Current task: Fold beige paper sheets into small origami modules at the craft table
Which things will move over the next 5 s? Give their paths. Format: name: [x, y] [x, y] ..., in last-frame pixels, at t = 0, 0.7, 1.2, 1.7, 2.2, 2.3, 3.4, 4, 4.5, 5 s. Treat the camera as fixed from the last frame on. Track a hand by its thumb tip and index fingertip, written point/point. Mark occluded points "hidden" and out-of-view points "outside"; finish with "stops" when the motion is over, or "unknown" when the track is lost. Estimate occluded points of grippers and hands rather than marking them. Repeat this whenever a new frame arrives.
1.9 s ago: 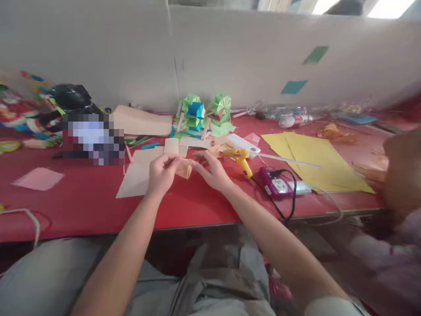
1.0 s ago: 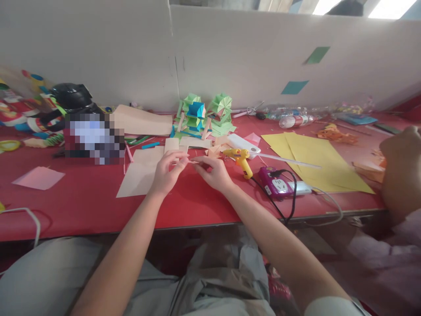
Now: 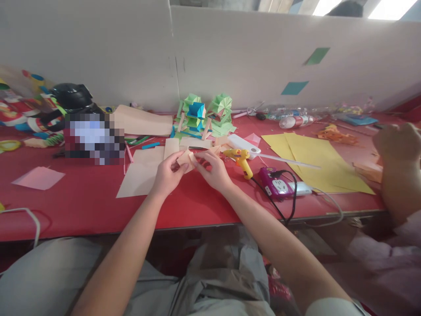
small folded beige paper: [187, 162] [191, 163] [192, 162] [191, 161] [192, 162] [192, 162] [191, 166] [192, 175] [193, 177] [196, 181]
left hand: [189, 163]/[186, 151] [190, 163]/[192, 152] [190, 162]/[192, 161] [189, 162]/[191, 163] [189, 163]/[192, 162] [189, 162]/[191, 161] [187, 161]/[184, 162] [191, 171]/[186, 170] [191, 173]/[187, 176] [191, 177]/[187, 183]
right hand: [194, 162]/[192, 158] [193, 161]/[197, 169] [193, 164]/[193, 165] [193, 165]/[193, 165] [194, 164]/[194, 168] [195, 163]/[195, 167] [196, 161]/[193, 162] [191, 169]/[191, 172] [191, 168]/[195, 176] [191, 169]/[195, 177]

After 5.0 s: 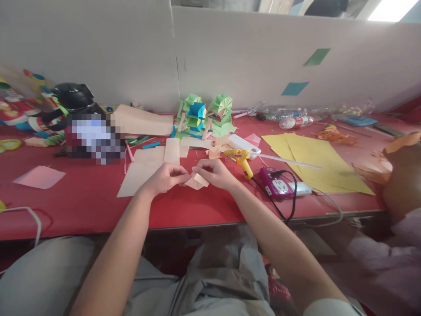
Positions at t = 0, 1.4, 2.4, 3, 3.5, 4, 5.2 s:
small folded beige paper: [197, 181] [192, 173] [190, 168] hidden hidden hidden hidden
large beige paper sheet: [141, 172] [141, 172] [141, 172] [136, 173] [156, 157] [196, 163] [186, 167]
left hand: [192, 177]/[188, 183] [193, 167]/[190, 171] [189, 165]/[187, 166] [171, 165]/[160, 148] [156, 164]/[148, 147] [203, 173]/[209, 164] [172, 151]/[180, 151]
right hand: [192, 169]/[196, 177] [192, 166]/[191, 168] [194, 163]/[195, 167] [208, 146]/[198, 155] [196, 157]/[192, 167] [200, 156]/[194, 156] [189, 174]/[186, 152]

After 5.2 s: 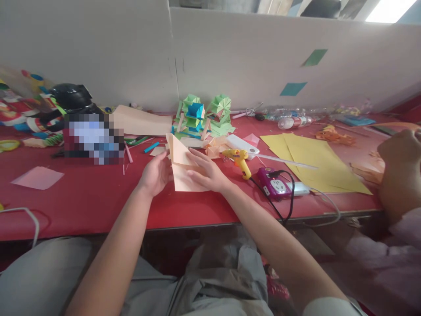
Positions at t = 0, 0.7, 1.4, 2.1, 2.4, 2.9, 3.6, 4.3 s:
large beige paper sheet: [184, 167] [185, 161] [186, 168] [188, 170] [189, 171] stops
left hand: [170, 152]/[179, 151] [181, 158]/[173, 149] [179, 158]/[174, 150] [172, 154]/[166, 149] stops
right hand: [188, 174]/[185, 153] [188, 173]/[186, 154] [193, 165]/[192, 159] [195, 161]/[196, 159] [195, 161]/[197, 159] [196, 162]/[197, 159] [197, 158]/[196, 159] [199, 155]/[198, 160]

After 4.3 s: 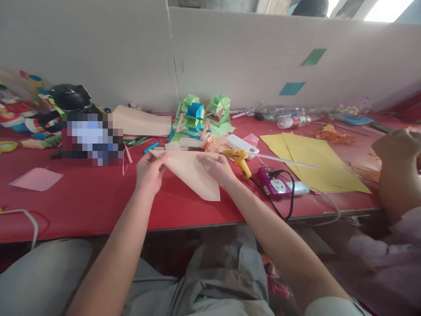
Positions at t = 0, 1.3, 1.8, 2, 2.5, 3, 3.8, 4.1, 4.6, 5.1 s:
large beige paper sheet: [191, 171] [192, 171] [191, 171] [191, 171] [192, 169] [192, 167] [194, 165] [194, 163] [191, 160] [187, 177]
left hand: [170, 152]/[163, 150] [158, 145]/[156, 151] [155, 144]/[155, 151] [154, 144]/[155, 151] [168, 149]/[165, 154] [174, 151]/[176, 153] [183, 158]/[182, 164] [188, 161]/[186, 166] [183, 158]/[182, 163] [183, 164]/[179, 166]
right hand: [199, 155]/[197, 160] [199, 154]/[198, 161] [199, 154]/[196, 160] [199, 154]/[196, 160] [201, 153]/[198, 159] [202, 152]/[201, 159] [205, 150]/[201, 155] [206, 149]/[202, 151] [206, 149]/[203, 151] [194, 162]/[192, 163]

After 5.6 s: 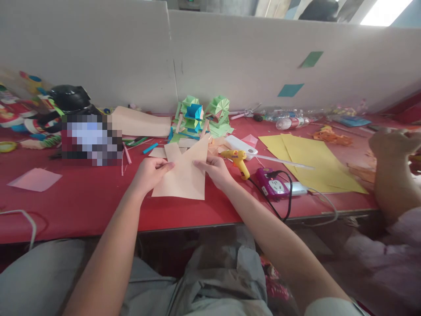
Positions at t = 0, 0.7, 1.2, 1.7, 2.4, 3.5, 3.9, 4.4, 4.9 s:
large beige paper sheet: [185, 176] [171, 186] [162, 189] [160, 183] [168, 185] [178, 183] [180, 190] [156, 178] [181, 165]
left hand: [178, 164]/[173, 170] [160, 169]/[162, 173] [159, 167]/[160, 170] [146, 166]/[147, 170] [164, 169]/[164, 170] [171, 162]/[176, 164] [175, 169]/[181, 172] [145, 161]/[150, 163] [168, 158]/[168, 162]
right hand: [194, 161]/[193, 161] [193, 159]/[190, 148] [191, 173]/[196, 180] [199, 165]/[195, 161] [196, 167]/[192, 171] unknown

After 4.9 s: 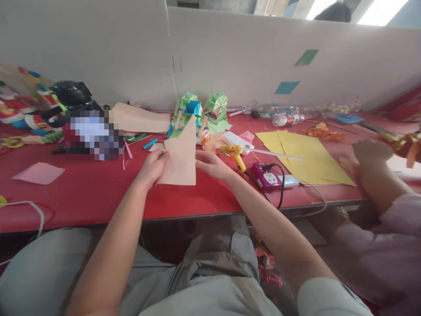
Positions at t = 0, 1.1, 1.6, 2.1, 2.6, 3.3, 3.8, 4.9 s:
large beige paper sheet: [180, 160] [184, 160] [186, 159] [195, 167] [196, 171] [189, 159] [188, 166] [185, 168]
left hand: [168, 152]/[168, 157] [169, 153]/[172, 150] [173, 152]/[168, 149] [166, 161]/[169, 159] [184, 170]/[185, 164] [186, 165]/[183, 163] [187, 158]/[182, 155] [184, 152]/[181, 155]
right hand: [192, 160]/[185, 158] [195, 157]/[193, 149] [195, 159]/[195, 151] [201, 154]/[200, 155] [200, 153]/[193, 150] [197, 158]/[194, 154] [192, 163]/[189, 156] [190, 160]/[188, 157]

